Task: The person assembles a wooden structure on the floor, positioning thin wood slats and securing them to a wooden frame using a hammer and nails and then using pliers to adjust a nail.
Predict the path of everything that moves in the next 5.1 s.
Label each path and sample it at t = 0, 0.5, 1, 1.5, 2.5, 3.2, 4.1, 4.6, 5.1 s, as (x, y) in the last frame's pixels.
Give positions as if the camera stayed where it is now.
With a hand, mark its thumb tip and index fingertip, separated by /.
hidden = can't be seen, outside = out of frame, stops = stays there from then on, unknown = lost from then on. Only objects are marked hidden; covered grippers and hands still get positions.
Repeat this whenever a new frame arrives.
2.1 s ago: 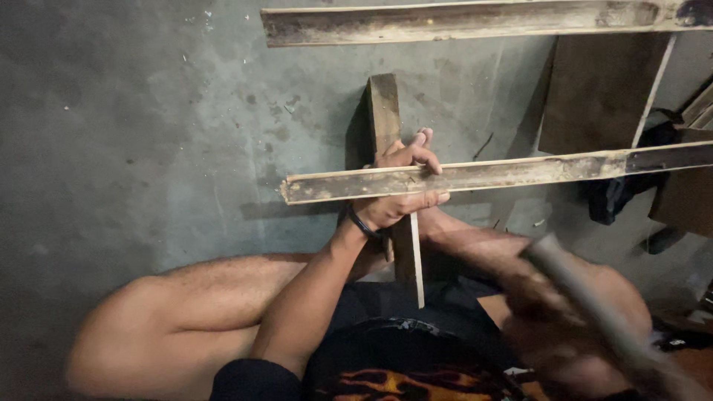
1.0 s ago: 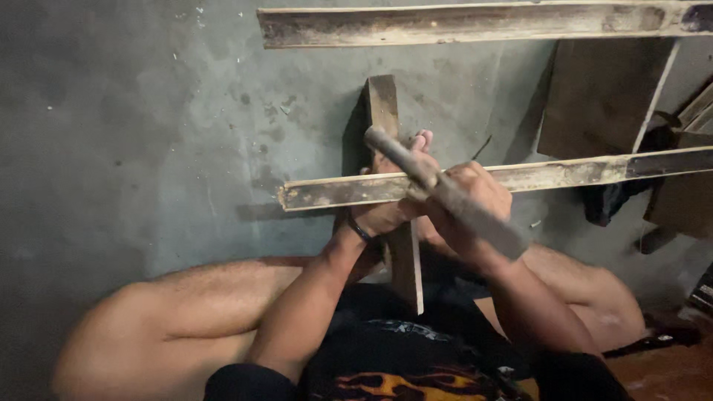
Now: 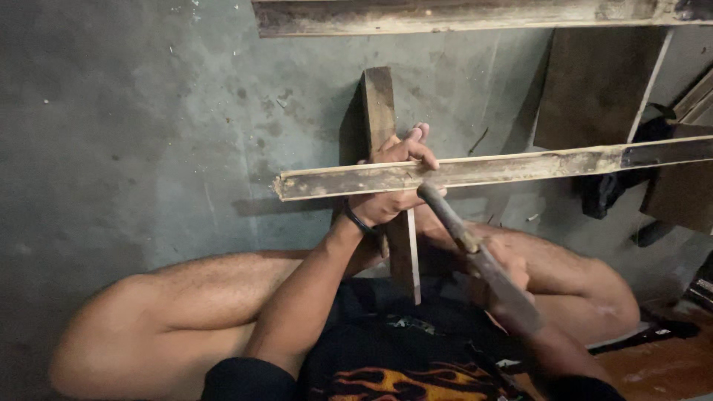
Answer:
hammer with wooden handle: (476, 252) (474, 238) (488, 244) (500, 234) (529, 209) (493, 310) (540, 348) (463, 270) (497, 278)
thin wooden board: (407, 254) (404, 253) (404, 257) (406, 256) (419, 211) (407, 233) (404, 242) stops
long split bamboo slat: (496, 168) (492, 168) (491, 172) (487, 171) (462, 180) stops
left hand: (440, 194)/(435, 167) (435, 193)/(431, 159) (436, 194)/(433, 160) (443, 196)/(426, 147) (406, 173)/(411, 185) (403, 188)/(414, 183) (398, 188)/(413, 180) (396, 184)/(409, 180) (393, 155)/(413, 164)

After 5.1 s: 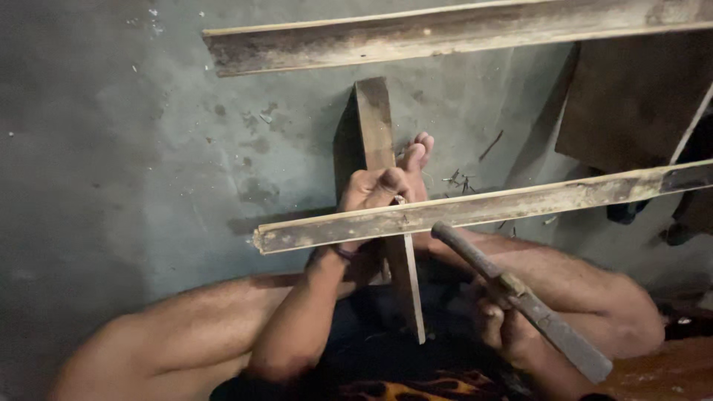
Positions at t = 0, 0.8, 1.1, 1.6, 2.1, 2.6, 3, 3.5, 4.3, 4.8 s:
hammer with wooden handle: (515, 295) (468, 293) (491, 322) (461, 285) (490, 315) (535, 312) (585, 267) (573, 194) (561, 239) (596, 276)
thin wooden board: (409, 276) (412, 278) (412, 276) (410, 278) (410, 278) (409, 284) (424, 264) (435, 206) (418, 264) (408, 272)
left hand: (398, 175)/(422, 181) (400, 160)/(421, 145) (405, 158)/(423, 146) (406, 160)/(424, 156) (405, 159)/(424, 154) (401, 172)/(420, 155) (407, 175)/(412, 209) (412, 158)/(415, 193) (401, 158)/(408, 196) (399, 152)/(397, 183)
right hand: (486, 291)/(486, 287) (478, 301)/(496, 297) (501, 321)/(520, 310) (494, 308)/(525, 296) (498, 297)/(538, 280) (473, 270)/(516, 245) (389, 195)/(417, 164) (412, 163)/(371, 169) (494, 259)/(526, 216) (585, 289)/(618, 273)

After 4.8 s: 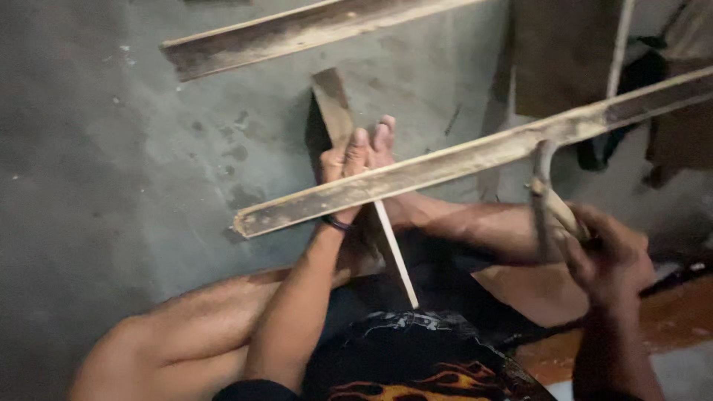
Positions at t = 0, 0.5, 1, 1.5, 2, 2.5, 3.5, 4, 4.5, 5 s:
hammer with wooden handle: (554, 206) (539, 215) (513, 153) (506, 148) (506, 148) (506, 148) hidden hidden hidden hidden
thin wooden board: (391, 243) (381, 231) (373, 223) (369, 225) (405, 215) (403, 229) (413, 227) (411, 232) (412, 233) (409, 239)
long split bamboo slat: (477, 155) (477, 155) (477, 155) (477, 155) (477, 155) (477, 155) (477, 155) (477, 155) (477, 155) (572, 135)
left hand: (361, 133)/(367, 164) (352, 151)/(366, 159) (364, 168)/(366, 151) (350, 196)/(347, 179) (416, 203)/(373, 127) (425, 188)/(412, 147) (427, 193)/(412, 150) (428, 193)/(413, 149) (433, 195)/(417, 151) (421, 206)/(407, 151)
right hand: (554, 226)/(579, 204) (552, 241)/(557, 214) (507, 179)/(522, 157) (623, 166)/(650, 156) (396, 230)/(410, 153) (486, 245)/(502, 186) (474, 171)/(460, 148) (486, 172)/(460, 149) (472, 167)/(453, 155) (479, 177)/(440, 153)

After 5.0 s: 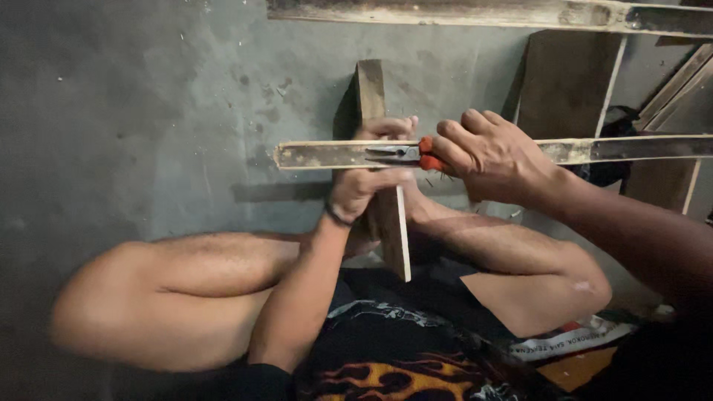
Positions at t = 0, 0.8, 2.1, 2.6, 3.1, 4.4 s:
orange-handled needle-nose pliers: (417, 154) (416, 152) (437, 174) (449, 201) (592, 196) (448, 146)
long split bamboo slat: (540, 151) (531, 141) (587, 149) (575, 170) (580, 212) (523, 151)
left hand: (412, 181)/(408, 134) (339, 124)/(330, 151) (497, 142)/(493, 124) (496, 138)/(498, 128) (494, 210)/(492, 196) (395, 160)/(392, 151)
right hand: (463, 175)/(434, 144) (447, 164)/(429, 129) (476, 182)/(438, 150) (468, 208)/(440, 169) (590, 249)/(549, 159) (436, 180)/(444, 154)

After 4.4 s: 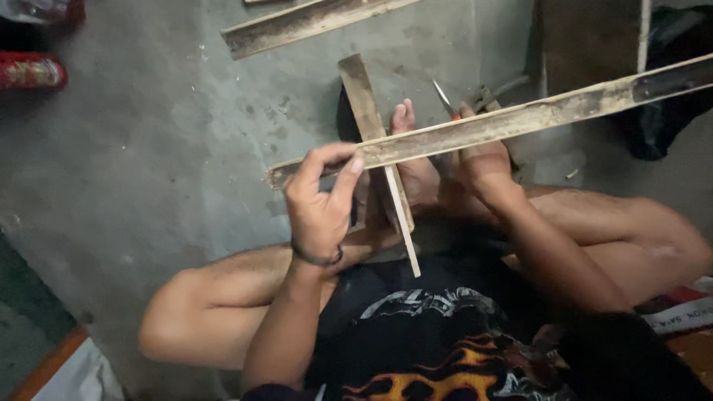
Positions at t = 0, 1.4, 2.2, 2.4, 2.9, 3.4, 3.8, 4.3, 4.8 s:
hammer with wooden handle: (490, 98) (493, 114) (538, 166) (538, 207) (437, 203) (490, 216) (549, 162) (538, 204) (539, 176)
orange-handled needle-nose pliers: (453, 111) (431, 81) stops
thin wooden board: (400, 218) (400, 218) (400, 218) (400, 218) (400, 218) (400, 218) (400, 218) (400, 218) (389, 201)
long split bamboo slat: (490, 126) (458, 120) (447, 126) (447, 129) (449, 134) (443, 138) (453, 158) (433, 156) (422, 154)
left hand: (355, 160)/(350, 151) (364, 152)/(377, 138) (370, 146)/(353, 121) (370, 145)/(352, 122) (362, 149)/(348, 122) (367, 153)/(343, 119) (364, 203)/(354, 190) (340, 152)/(356, 155) (341, 148)/(355, 152)
right hand: (454, 148)/(458, 117) (494, 153)/(508, 136) (569, 191)/(569, 170) (557, 240)/(546, 219) (462, 236)/(459, 202) (500, 210)/(518, 179) (504, 193)/(509, 175) (456, 226)/(471, 200) (464, 192)/(492, 175)

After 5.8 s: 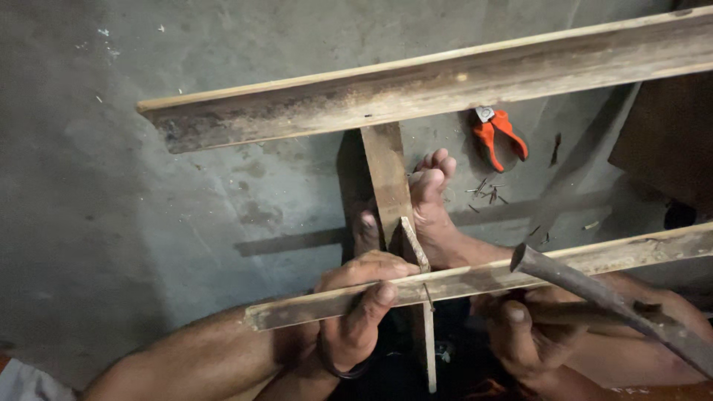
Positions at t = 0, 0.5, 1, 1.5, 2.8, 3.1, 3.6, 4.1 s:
hammer with wooden handle: (618, 310) (537, 352) (552, 330) (547, 339) (528, 270) (547, 313) (471, 287) (464, 290)
thin wooden board: (424, 309) (423, 309) (427, 309) (424, 309) (427, 314) (422, 328) stops
long split bamboo slat: (485, 278) (486, 280) (482, 278) (483, 282) (550, 250) (575, 238) (596, 240) (599, 243)
left hand: (388, 286)/(401, 269) (386, 295)/(408, 266) (386, 292)/(407, 263) (388, 293)/(405, 265) (380, 274)/(403, 257) (381, 266)/(399, 250) (375, 269)/(402, 251) (377, 271)/(403, 255)
right hand: (403, 199)/(416, 153) (390, 205)/(424, 171) (381, 212)/(433, 180) (430, 181)/(416, 155) (426, 309)/(454, 292) (514, 348)/(524, 332) (497, 333)/(490, 331) (498, 336)/(493, 331)

